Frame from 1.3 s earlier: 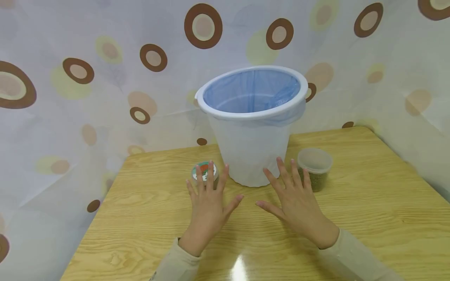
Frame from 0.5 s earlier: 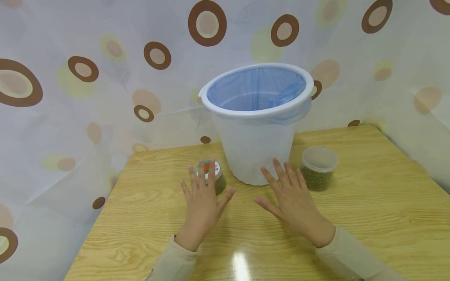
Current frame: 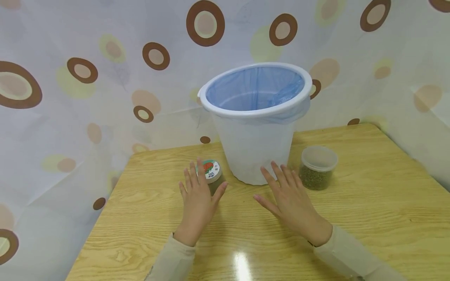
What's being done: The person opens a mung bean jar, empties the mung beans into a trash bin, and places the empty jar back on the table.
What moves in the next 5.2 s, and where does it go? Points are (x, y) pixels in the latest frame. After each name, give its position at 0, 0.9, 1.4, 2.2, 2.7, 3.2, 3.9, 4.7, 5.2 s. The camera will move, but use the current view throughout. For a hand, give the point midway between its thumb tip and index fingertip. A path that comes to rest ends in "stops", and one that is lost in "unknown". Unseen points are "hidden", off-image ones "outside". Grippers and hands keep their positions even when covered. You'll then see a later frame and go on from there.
clear jar of mung beans: (212, 180) (212, 180) (212, 181) (212, 181) (211, 181) (214, 182) (229, 187) (244, 190) (247, 190)
round jar lid with fruit label: (208, 169) (208, 169) (208, 169) (209, 170) (209, 169) (212, 169) (229, 173) (247, 177) (250, 178)
left hand: (218, 170) (210, 171) (211, 173) (211, 173) (214, 173) (218, 174) (235, 179) (250, 184) (253, 183)
right hand: (262, 181) (262, 181) (261, 182) (262, 183) (261, 183) (261, 184) (261, 173) (250, 174) (249, 176)

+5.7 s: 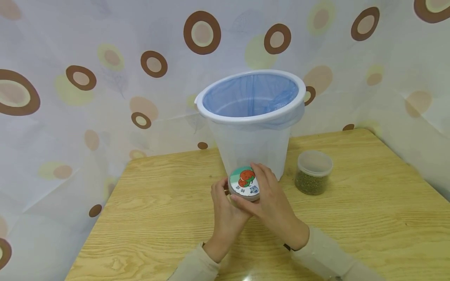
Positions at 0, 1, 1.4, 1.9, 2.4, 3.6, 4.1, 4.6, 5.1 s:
left hand: (249, 187) (252, 189) (251, 189) (251, 194) (252, 195) (249, 188) (249, 189) (250, 192) (251, 194)

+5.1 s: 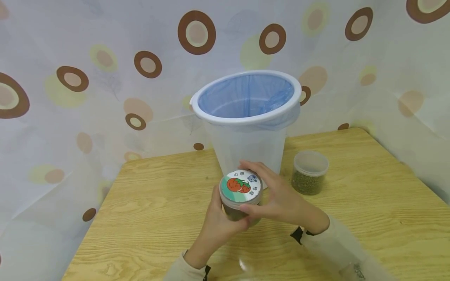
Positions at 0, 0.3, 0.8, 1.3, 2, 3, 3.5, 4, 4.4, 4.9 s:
clear jar of mung beans: (240, 203) (241, 203) (240, 194) (242, 195) (241, 200) (241, 197) (241, 198) (241, 200) (242, 203) (243, 205)

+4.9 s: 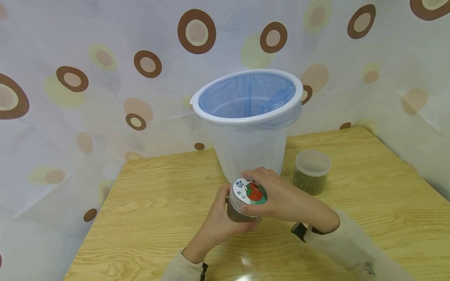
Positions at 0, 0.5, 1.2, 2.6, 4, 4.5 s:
clear jar of mung beans: (244, 206) (244, 206) (228, 195) (220, 190) stops
round jar lid with fruit label: (250, 191) (253, 186) (263, 177) (260, 206) (247, 219) (248, 220)
left hand: (252, 201) (251, 200) (234, 190) (226, 186) stops
right hand: (245, 189) (248, 183) (256, 170) (261, 204) (254, 217) (254, 220)

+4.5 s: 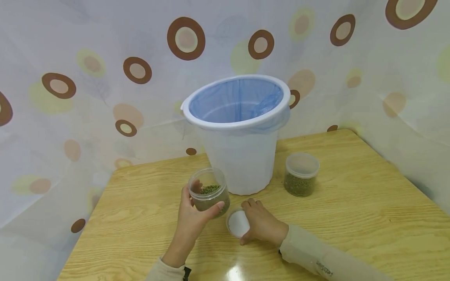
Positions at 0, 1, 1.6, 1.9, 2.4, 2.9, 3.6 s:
clear jar of mung beans: (210, 193) (205, 192) (197, 186) (196, 186) (196, 185) (190, 182) (173, 161)
left hand: (216, 189) (211, 188) (204, 183) (202, 183) (203, 182) (198, 180) (181, 159)
right hand: (246, 223) (257, 192) (285, 135) (294, 100) (287, 82) (282, 84) (283, 86)

